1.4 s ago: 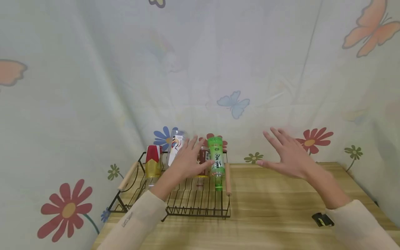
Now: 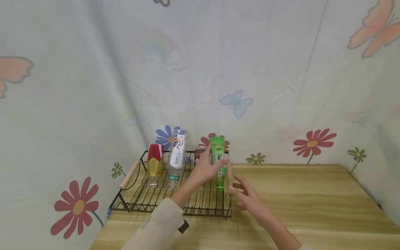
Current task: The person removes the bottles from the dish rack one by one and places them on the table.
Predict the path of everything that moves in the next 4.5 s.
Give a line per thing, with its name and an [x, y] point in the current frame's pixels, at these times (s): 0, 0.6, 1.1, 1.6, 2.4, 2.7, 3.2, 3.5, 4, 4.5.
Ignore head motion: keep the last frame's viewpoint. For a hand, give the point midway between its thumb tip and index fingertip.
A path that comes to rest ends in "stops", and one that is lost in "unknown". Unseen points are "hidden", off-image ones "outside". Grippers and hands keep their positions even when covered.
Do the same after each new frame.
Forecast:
green tea bottle: [219, 159] [219, 159] [220, 159] [219, 159] [222, 160] [222, 160] [222, 161] [222, 161] [221, 159] [221, 151]
left hand: [214, 149] [220, 150] [222, 153] [223, 155] [220, 158] [218, 160] [218, 160] [217, 158] [218, 159] [217, 150]

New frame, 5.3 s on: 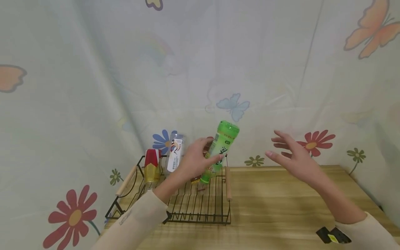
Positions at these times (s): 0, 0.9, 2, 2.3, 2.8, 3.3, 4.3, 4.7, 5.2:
green tea bottle: [219, 150] [239, 164] [240, 166] [242, 170] [241, 169] [254, 160] [317, 150] [333, 152] [346, 163]
left hand: [215, 147] [231, 166] [231, 168] [233, 171] [235, 170] [226, 159] [190, 157] [192, 161] [193, 161]
right hand: [264, 142] [234, 163] [239, 167] [238, 171] [241, 168] [256, 160] [311, 152] [322, 152] [337, 160]

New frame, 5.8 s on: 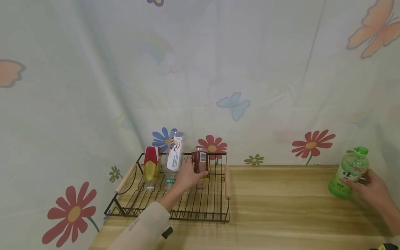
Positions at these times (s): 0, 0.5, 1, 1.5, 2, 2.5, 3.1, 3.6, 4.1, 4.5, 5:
bottle with dark brown label: [201, 165] [201, 165] [200, 166] [201, 165] [201, 165] [201, 165] [212, 162] [225, 166] [234, 171] [236, 176] [239, 180]
left hand: [195, 163] [196, 163] [196, 163] [196, 164] [196, 166] [195, 164] [210, 160] [219, 167] [228, 170] [232, 174] [237, 177]
right hand: [343, 169] [341, 171] [340, 173] [339, 173] [341, 175] [360, 165] [333, 145] [259, 161] [236, 171] [235, 176] [238, 179]

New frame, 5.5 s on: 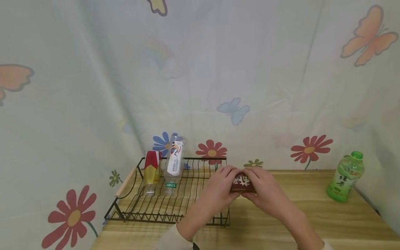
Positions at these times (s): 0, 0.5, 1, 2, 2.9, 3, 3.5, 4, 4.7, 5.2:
bottle with dark brown label: [239, 183] [238, 185] [238, 185] [256, 171] [273, 164] [276, 166] [298, 165] [307, 160] [318, 168] [321, 175]
left hand: [236, 180] [236, 181] [234, 183] [224, 175] [208, 170] [203, 167] [178, 152] [169, 148] [170, 156] [171, 157]
right hand: [237, 181] [236, 183] [236, 184] [253, 174] [267, 167] [270, 168] [287, 166] [299, 161] [310, 167] [312, 173]

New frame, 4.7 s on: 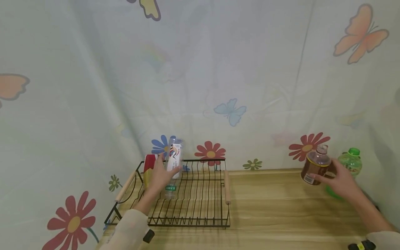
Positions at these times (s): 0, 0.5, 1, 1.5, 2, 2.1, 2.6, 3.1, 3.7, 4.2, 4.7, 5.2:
bottle with dark brown label: [316, 166] [318, 173] [317, 177] [317, 179] [317, 179] [317, 179] [317, 179] [318, 175] stops
clear water bottle with white label: [174, 166] [173, 166] [174, 166] [173, 166] [174, 166] [173, 166] [172, 165] [180, 160] [204, 167] [224, 178] [235, 180] [235, 182]
left hand: [169, 158] [170, 160] [171, 162] [171, 162] [171, 164] [172, 165] [171, 163] [178, 158] [201, 166] [215, 175] [227, 181] [229, 181]
right hand: [309, 165] [311, 171] [311, 174] [310, 177] [309, 178] [309, 178] [309, 178] [321, 170] [308, 160] [270, 170] [242, 177] [237, 182]

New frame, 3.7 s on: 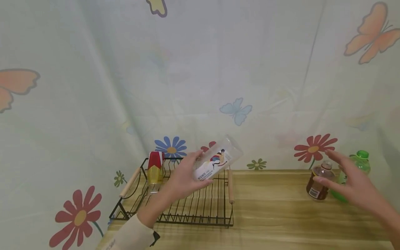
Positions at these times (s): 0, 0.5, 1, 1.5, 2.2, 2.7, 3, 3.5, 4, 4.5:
clear water bottle with white label: [208, 167] [228, 178] [239, 180] [239, 182] [240, 183] [241, 183] [247, 175] [263, 161] [286, 155] [291, 156]
left hand: [205, 165] [219, 175] [231, 180] [233, 181] [236, 183] [233, 182] [224, 172] [207, 160] [183, 154] [163, 153]
right hand: [314, 162] [275, 171] [246, 177] [241, 182] [242, 184] [246, 182] [254, 175] [267, 164] [278, 161] [281, 160]

